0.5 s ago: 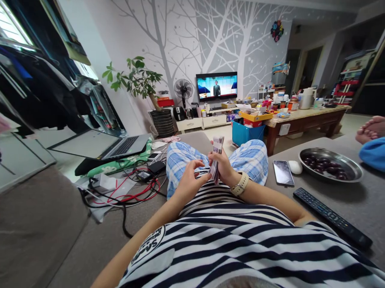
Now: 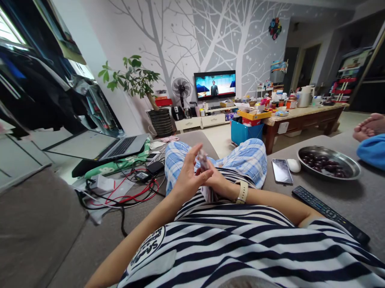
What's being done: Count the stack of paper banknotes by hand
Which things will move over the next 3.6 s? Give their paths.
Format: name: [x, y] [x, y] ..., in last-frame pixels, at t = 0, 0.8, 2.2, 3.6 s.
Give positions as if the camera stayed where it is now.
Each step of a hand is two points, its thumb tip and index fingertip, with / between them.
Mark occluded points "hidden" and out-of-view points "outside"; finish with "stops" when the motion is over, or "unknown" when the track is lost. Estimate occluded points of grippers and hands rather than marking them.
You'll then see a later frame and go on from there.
stack of purple paper banknotes: [205, 170] [207, 176] [203, 175] [229, 154]
left hand: [211, 171]/[203, 147] [199, 171]/[205, 157] [194, 172]/[180, 151] [212, 160]/[213, 158]
right hand: [196, 181]/[195, 160] [201, 190]/[194, 172] [205, 194]/[197, 168] [212, 163]/[213, 147]

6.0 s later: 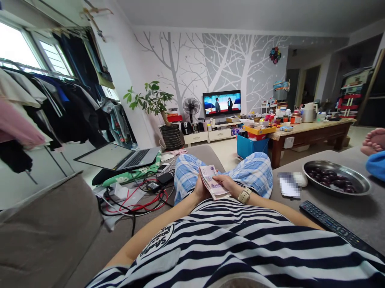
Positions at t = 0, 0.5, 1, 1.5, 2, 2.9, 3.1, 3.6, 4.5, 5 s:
stack of purple paper banknotes: [214, 181] [213, 182] [215, 175] [255, 171] [246, 177] [241, 172] [240, 173] [239, 173] [248, 173] [240, 173]
left hand: [205, 166]/[218, 167] [202, 165]/[216, 167] [205, 163]/[217, 166] [250, 166]/[254, 166] [240, 171]/[248, 176] [237, 167]/[242, 170] [236, 167]/[240, 170] [237, 166]/[240, 170] [244, 169]/[249, 172] [237, 172]/[241, 173]

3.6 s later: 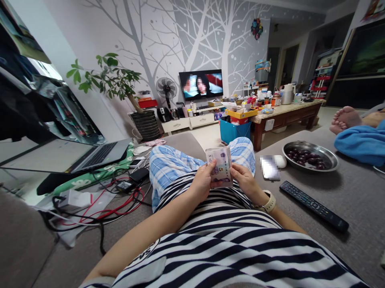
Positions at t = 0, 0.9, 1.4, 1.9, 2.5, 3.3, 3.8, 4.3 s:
stack of purple paper banknotes: [220, 166] [229, 164] [222, 165] [222, 166] [227, 165] [228, 163] [225, 162] [221, 161]
left hand: [217, 159]/[221, 162] [226, 161]/[231, 163] [217, 165]/[222, 165] [220, 166]/[224, 165] [223, 166]/[226, 164] [226, 164]/[231, 168] [222, 160]/[227, 165] [218, 160]/[223, 161]
right hand: [229, 168]/[222, 172] [232, 154]/[228, 151] [232, 163]/[234, 165] [229, 165]/[235, 173] [234, 162]/[235, 167] [236, 160]/[236, 165] [233, 161]/[235, 161] [222, 170]/[229, 153]

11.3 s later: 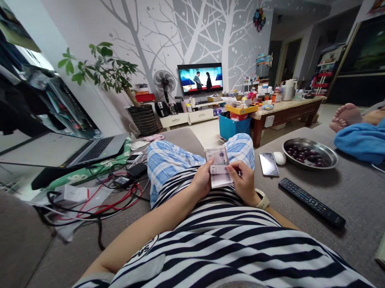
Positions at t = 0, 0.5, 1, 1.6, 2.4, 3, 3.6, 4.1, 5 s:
left hand: [217, 157]/[222, 158] [217, 159]/[222, 158] [217, 159]/[222, 160] [221, 164]/[222, 162] [215, 158]/[222, 159] [215, 158]/[221, 160] [217, 159]/[222, 160] [222, 165]/[221, 163] [216, 158]/[221, 161]

